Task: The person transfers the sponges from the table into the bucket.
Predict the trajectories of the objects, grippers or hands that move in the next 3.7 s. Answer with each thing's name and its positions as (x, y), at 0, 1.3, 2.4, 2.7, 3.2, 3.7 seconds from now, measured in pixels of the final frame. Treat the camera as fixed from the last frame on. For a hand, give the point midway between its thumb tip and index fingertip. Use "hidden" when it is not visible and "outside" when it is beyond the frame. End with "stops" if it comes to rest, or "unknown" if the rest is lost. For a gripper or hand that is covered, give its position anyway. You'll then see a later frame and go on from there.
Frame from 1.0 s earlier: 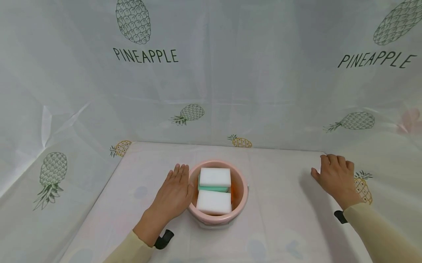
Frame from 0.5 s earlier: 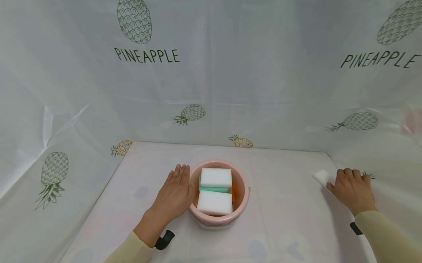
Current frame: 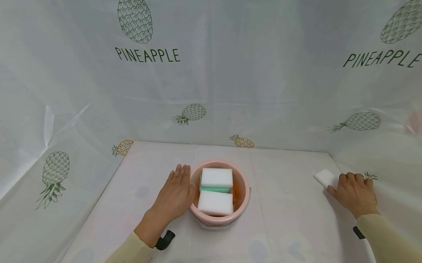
white rectangular sponge: (328, 180) (327, 179) (286, 163) (263, 157) (221, 180) (216, 195)
right hand: (343, 189) (341, 192) (299, 169) (276, 164) (234, 186) (226, 199)

